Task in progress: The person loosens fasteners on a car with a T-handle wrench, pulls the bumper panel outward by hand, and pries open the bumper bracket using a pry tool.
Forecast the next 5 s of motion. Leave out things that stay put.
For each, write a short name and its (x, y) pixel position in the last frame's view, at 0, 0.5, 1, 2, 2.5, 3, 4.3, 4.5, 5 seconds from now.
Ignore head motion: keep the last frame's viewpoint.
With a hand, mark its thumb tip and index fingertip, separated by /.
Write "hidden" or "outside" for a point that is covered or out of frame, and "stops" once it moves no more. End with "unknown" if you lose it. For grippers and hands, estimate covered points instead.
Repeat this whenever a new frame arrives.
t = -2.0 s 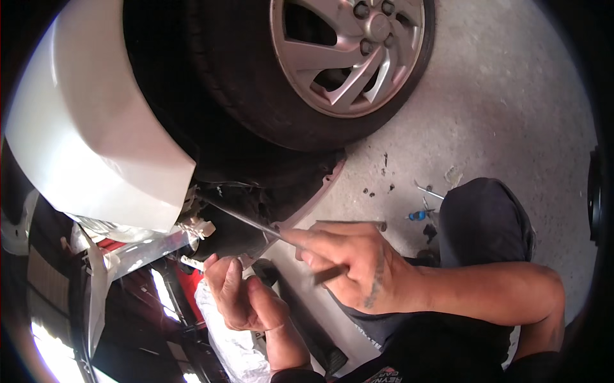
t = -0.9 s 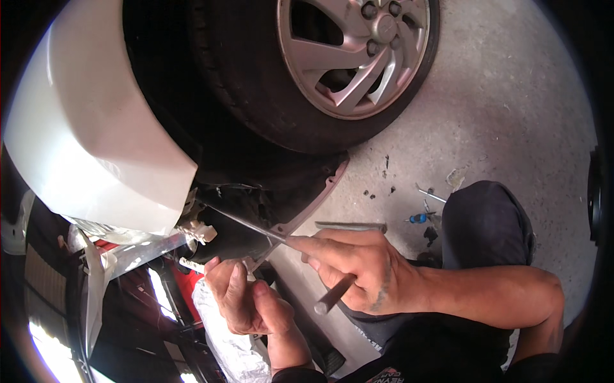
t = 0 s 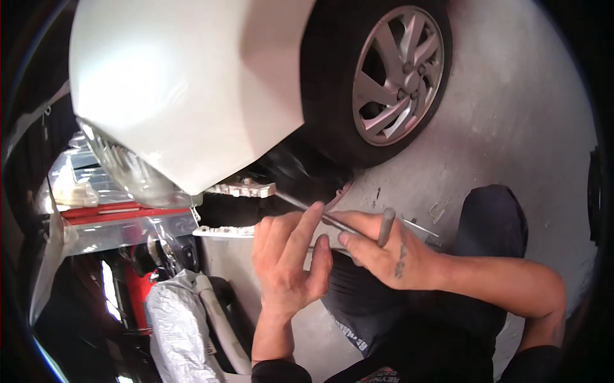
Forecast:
metal T-handle wrench: (331, 220) (360, 199) (392, 182) (390, 188) (404, 171) (382, 175) (368, 195) (377, 201) (347, 219)
white front bumper panel: (235, 233) (228, 234) (254, 218) (255, 215) (256, 218) (258, 218) (249, 225) (241, 229) (223, 230)
left hand: (318, 237)/(316, 205) (338, 217)/(336, 185) (351, 194)/(357, 173) (356, 185)/(354, 172) (355, 184)/(355, 170) (354, 184)/(353, 172) (341, 197)/(343, 186) (328, 204)/(336, 188) (308, 213)/(326, 194)
right hand: (345, 244)/(326, 219) (383, 213)/(354, 185) (407, 205)/(393, 175) (384, 214)/(371, 179) (453, 184)/(435, 176) (426, 189)/(393, 180) (403, 202)/(356, 196) (421, 217)/(410, 181) (380, 249)/(360, 228)

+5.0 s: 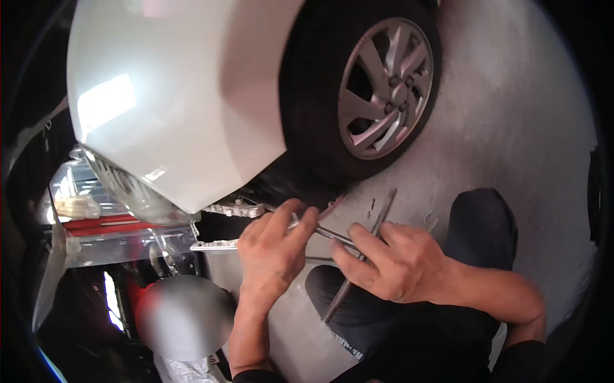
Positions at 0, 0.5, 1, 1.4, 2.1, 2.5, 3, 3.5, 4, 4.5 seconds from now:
metal T-handle wrench: (334, 236) (421, 196) (413, 208) (400, 211) (384, 201) (403, 181) (396, 179) (434, 182) (445, 193) (408, 197)
white front bumper panel: (221, 247) (207, 252) (204, 252) (202, 252) (203, 251) (205, 255) (207, 255) (212, 251) (222, 251) (244, 259)
left hand: (299, 230)/(314, 213) (290, 231)/(300, 220) (292, 235)/(298, 227) (290, 245)/(300, 224) (294, 248)/(298, 225) (271, 252)/(276, 223) (273, 250)/(272, 224) (287, 245)/(281, 219) (305, 251)/(296, 227) (326, 270)/(318, 251)
right hand: (365, 263)/(344, 244) (346, 284)/(343, 227) (367, 295)/(371, 255) (351, 284)/(345, 263) (350, 259)/(313, 244) (346, 247)/(331, 231) (385, 245)/(375, 237) (473, 193)/(454, 185) (468, 204)/(465, 200) (317, 226)/(305, 209)

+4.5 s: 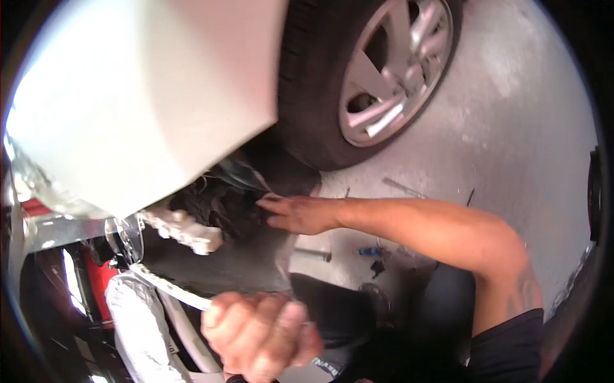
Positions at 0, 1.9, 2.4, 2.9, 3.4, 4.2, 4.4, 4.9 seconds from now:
white front bumper panel: (182, 287) (180, 286) (170, 285) (176, 273) (133, 275) (139, 270) (145, 265) (145, 271)
left hand: (309, 322)/(299, 302) (331, 315)/(321, 322) (314, 315)/(309, 320) (333, 288)/(313, 277) (169, 291)/(142, 276) (127, 230)/(148, 186) (136, 204)/(164, 181) (139, 215)/(163, 174)
right hand: (275, 224)/(260, 200) (256, 204)/(255, 193) (253, 207)/(252, 199) (339, 224)/(334, 218) (406, 193)/(390, 153) (194, 208)/(208, 169) (190, 206)/(201, 166) (183, 227)/(182, 189)

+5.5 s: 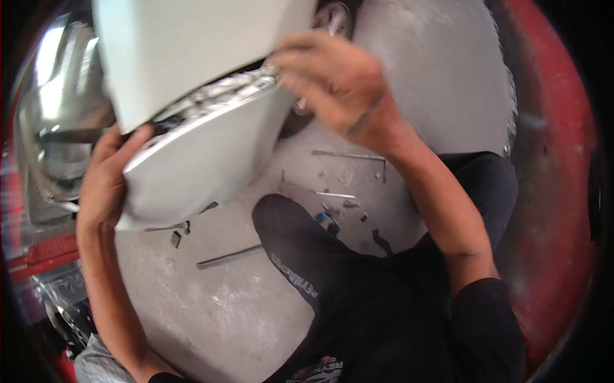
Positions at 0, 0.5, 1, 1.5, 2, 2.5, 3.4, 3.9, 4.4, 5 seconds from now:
white front bumper panel: (197, 172) (202, 182) (184, 175) (178, 178) (160, 187) (164, 192) (169, 183) (165, 195) (158, 201) (166, 191)
bent metal pry tool: (336, 194) (329, 197) (335, 166) (218, 118) (187, 116) (178, 115) (204, 108) (178, 127) (156, 127) (156, 113)
left hand: (147, 126)/(156, 122) (127, 154)/(127, 144) (166, 127)/(171, 122) (164, 125)/(179, 115) (164, 122)/(185, 108) (169, 127)/(188, 114) (169, 127)/(185, 117) (168, 128)/(186, 124) (170, 126)/(189, 128) (171, 132)/(195, 127)
right hand: (304, 73)/(294, 55) (338, 203)/(336, 200) (350, 182)/(347, 176) (292, 166)/(262, 125) (275, 154)/(239, 105) (288, 138)/(240, 88) (289, 156)/(253, 107) (269, 173)/(227, 114) (258, 149)/(216, 94) (256, 115)/(224, 89)

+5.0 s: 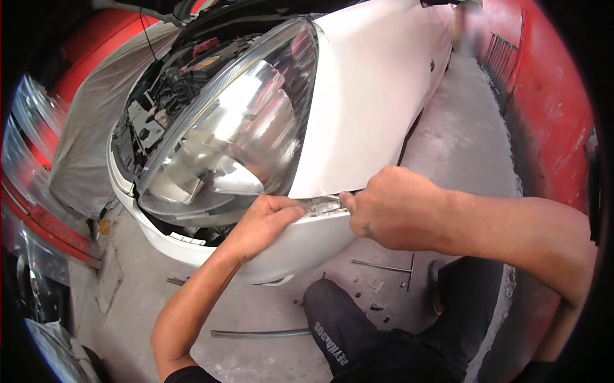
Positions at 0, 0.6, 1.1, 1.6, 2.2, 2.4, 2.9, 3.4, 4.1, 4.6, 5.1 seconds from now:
white front bumper panel: (293, 248) (294, 249) (298, 244) (298, 245) (302, 239) (249, 252) (242, 254) (233, 265) (239, 277) stops
bent metal pry tool: (336, 198) (332, 208) (339, 208) (341, 208) (339, 204) (343, 206) (349, 202) (368, 211) (377, 242) (368, 227) (360, 215)
left hand: (299, 211)/(307, 214) (297, 215)/(301, 218) (300, 218)/(303, 217) (302, 217)/(301, 218) (312, 228)/(305, 214) (315, 232)/(308, 218) (318, 242)/(314, 220) (298, 236)/(297, 230) (304, 246)/(303, 236) (298, 243)/(295, 231) (304, 248)/(299, 234)
right hand: (373, 217)/(350, 197) (370, 250)/(348, 211) (373, 248)/(355, 210) (378, 248)/(359, 213) (381, 238)/(357, 205) (390, 235)/(362, 204) (402, 220)/(366, 195) (402, 219)/(363, 201) (381, 214)/(364, 204) (385, 228)/(347, 216) (378, 220)/(352, 208)

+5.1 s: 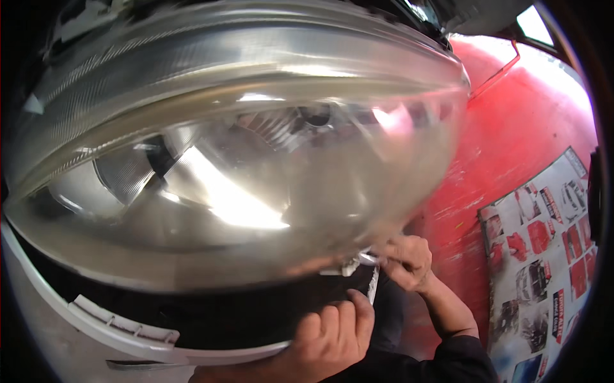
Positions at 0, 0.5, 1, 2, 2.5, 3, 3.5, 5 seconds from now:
white front bumper panel: (245, 355) (319, 313) (316, 323) (310, 315) (293, 301) (306, 297) (302, 308) (295, 309)
bent metal pry tool: (370, 259) (359, 280) (354, 298) (356, 280) (357, 265) (358, 251) (368, 266) (372, 265)
white plastic bumper bracket: (349, 266) (349, 266) (340, 238) (346, 237) (342, 235) (355, 230) (347, 243) (326, 246)
left hand: (354, 307)/(347, 293) (332, 276)/(317, 244) (318, 245)/(297, 241) (331, 253)/(302, 246) (327, 256)/(306, 222) (334, 249)/(312, 234) (338, 262)/(315, 230) (333, 263)/(315, 240)
right hand: (386, 264)/(369, 252) (373, 277)/(374, 267) (362, 289)/(370, 276) (362, 281)/(372, 264) (366, 284)/(370, 261) (370, 259)/(366, 247) (385, 266)/(379, 258) (390, 262)/(394, 257)

